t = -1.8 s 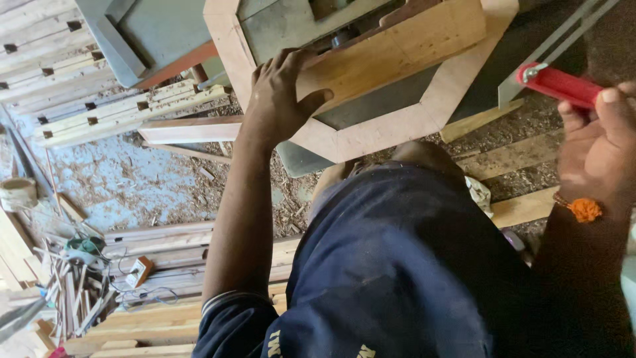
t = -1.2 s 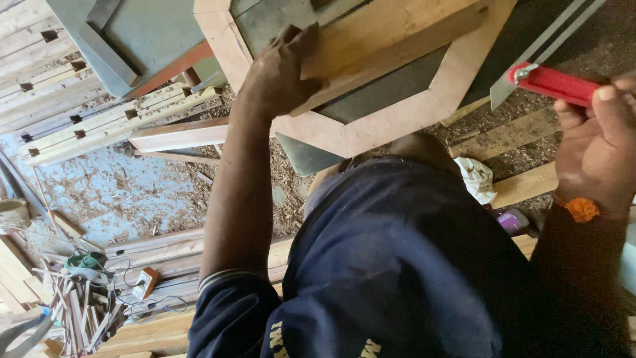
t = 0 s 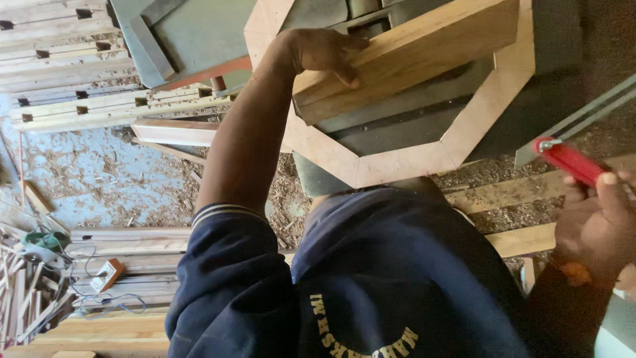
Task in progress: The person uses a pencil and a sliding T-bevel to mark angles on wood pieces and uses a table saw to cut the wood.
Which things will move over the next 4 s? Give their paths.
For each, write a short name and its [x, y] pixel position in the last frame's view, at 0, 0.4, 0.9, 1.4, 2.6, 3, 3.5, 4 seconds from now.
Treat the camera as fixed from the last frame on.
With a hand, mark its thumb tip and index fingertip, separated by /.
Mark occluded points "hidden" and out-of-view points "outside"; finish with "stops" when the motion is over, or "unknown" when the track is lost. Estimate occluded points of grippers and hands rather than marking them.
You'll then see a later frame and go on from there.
thick wooden block: [407, 58] [386, 46] [402, 46] [373, 64] stops
red-handled sliding T-bevel: [561, 156] [563, 147] [513, 149] [468, 169] [380, 59] [374, 58] [381, 80] [384, 78]
pencil with orange ends: hidden hidden [610, 208] [573, 186] [417, 84] [405, 76] [417, 92] [419, 78]
left hand: [355, 91]/[369, 39] [346, 57]/[351, 28] [353, 89]/[358, 37] [433, 144]/[446, 65] [288, 81]/[268, 59] [350, 81]/[351, 53] [363, 74]/[384, 52] [372, 85]/[396, 68]
right hand: [610, 183]/[609, 181] [608, 174]/[611, 171] [564, 166]/[577, 164] [518, 163]/[519, 156] [392, 76]/[394, 47] [384, 74]/[390, 48] [405, 78]/[406, 67] [399, 87]/[402, 58]

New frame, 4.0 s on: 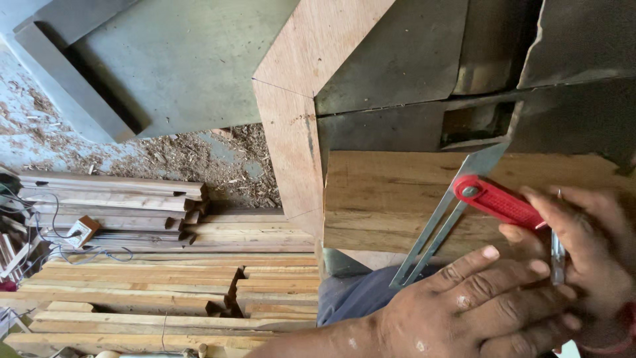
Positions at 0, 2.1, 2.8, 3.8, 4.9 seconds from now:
thick wooden block: [487, 189] [487, 189] [487, 189] [487, 189] [466, 198]
red-handled sliding T-bevel: [485, 196] hidden [487, 204] [472, 183] [398, 202]
pencil with orange ends: [558, 254] hidden [591, 281] [563, 266] [507, 279]
left hand: [522, 353]/[567, 327] [316, 226]/[309, 201] [307, 171]/[278, 152] [317, 237]/[292, 199] [395, 257]/[303, 181]

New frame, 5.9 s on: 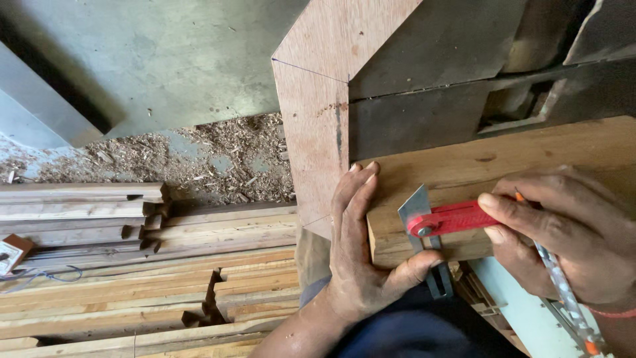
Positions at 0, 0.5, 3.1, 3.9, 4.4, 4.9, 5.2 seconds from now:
thick wooden block: [499, 181] [496, 181] [489, 164] stops
red-handled sliding T-bevel: [442, 221] [437, 216] hidden [461, 225] [483, 209] [470, 205] [470, 205]
pencil with orange ends: [556, 273] [552, 272] [509, 296] [556, 326] [456, 270] [441, 258] [439, 260]
right hand: [490, 234]/[489, 202] [488, 227]/[486, 195] [473, 268]/[534, 277] [556, 308]/[591, 284] [460, 253]/[488, 241] [440, 247]/[467, 227] [443, 246]/[463, 228]

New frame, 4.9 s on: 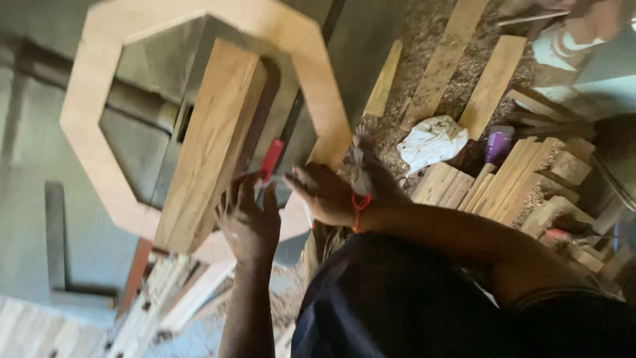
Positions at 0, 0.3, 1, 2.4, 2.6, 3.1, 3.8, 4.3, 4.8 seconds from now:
thick wooden block: [211, 147] [211, 147] [211, 147] [211, 147] [211, 147] [226, 178] [217, 167] [205, 169] [198, 173]
red-handled sliding T-bevel: [269, 165] [269, 165] [291, 158] [250, 185] [179, 192] [171, 213] [189, 212] [185, 218] [182, 218]
pencil with orange ends: [306, 209] [315, 210] [318, 178] [258, 181] [184, 191] [160, 201] [181, 195] [175, 200] [172, 204]
left hand: [270, 191]/[258, 180] [279, 190]/[267, 179] [255, 210]/[248, 208] [190, 278]/[172, 277] [186, 271]/[165, 273] [191, 244]/[138, 251] [190, 234]/[153, 226] [182, 237]/[150, 228] [186, 239]/[145, 234]
right hand: [303, 203]/[287, 179] [311, 200]/[295, 180] [310, 166]/[298, 149] [255, 184]/[233, 184] [181, 194]/[159, 196] [163, 217]/[143, 212] [193, 207]/[162, 202] [188, 212]/[163, 207] [182, 213]/[157, 210]

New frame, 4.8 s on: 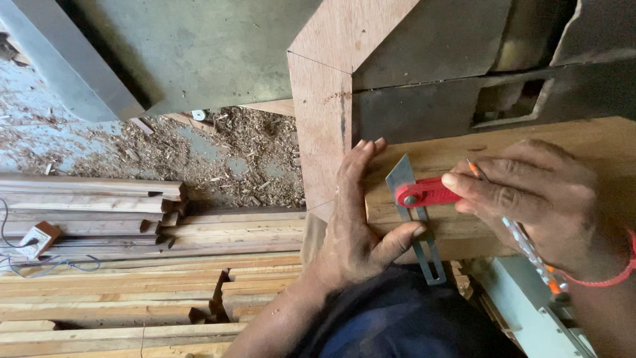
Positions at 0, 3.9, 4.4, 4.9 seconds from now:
thick wooden block: [492, 164] [499, 259] [499, 259] [518, 248]
red-handled sliding T-bevel: [424, 193] hidden [437, 258] [609, 279]
pencil with orange ends: [517, 231] [404, 294] [511, 272] [605, 253]
right hand: [454, 206]/[452, 181] [390, 288]/[399, 281] unknown

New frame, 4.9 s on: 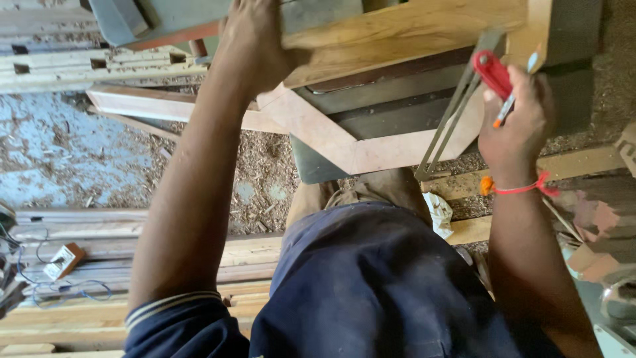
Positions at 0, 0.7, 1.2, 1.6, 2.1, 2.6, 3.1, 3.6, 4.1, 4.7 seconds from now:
thick wooden block: [397, 40] [411, 40] [408, 42] [404, 43] [389, 55] [399, 45] [367, 24] [354, 22] stops
red-handled sliding T-bevel: [487, 70] [481, 90] [483, 87] [487, 89] [477, 81] stops
pencil with orange ends: [513, 94] [510, 106] [507, 106] [526, 108] [420, 50] outside [370, 35] [324, 63] [370, 55] [361, 50]
metal try square: [129, 15] [129, 15] [129, 15] [129, 15] outside [97, 3] [157, 52] [156, 94] [271, 93] [259, 92]
left hand: [312, 54]/outside [313, 104]/[257, 32] [313, 108]/[259, 26] [317, 86]/[261, 22] [162, 20]/[125, 37] [147, 26]/[116, 34] [196, 72]/[207, 62] [294, 67]/[279, 17] [346, 104]/[351, 92] [357, 95]/[348, 67]
right hand: [491, 97]/[508, 77] [480, 111]/[496, 104] [477, 109]/[497, 99] [487, 112]/[519, 91] [392, 100]/[404, 34] [411, 70]/[394, 15] [362, 77]/[353, 51] [315, 126]/[317, 64] [361, 103]/[357, 76] [355, 98]/[360, 73]

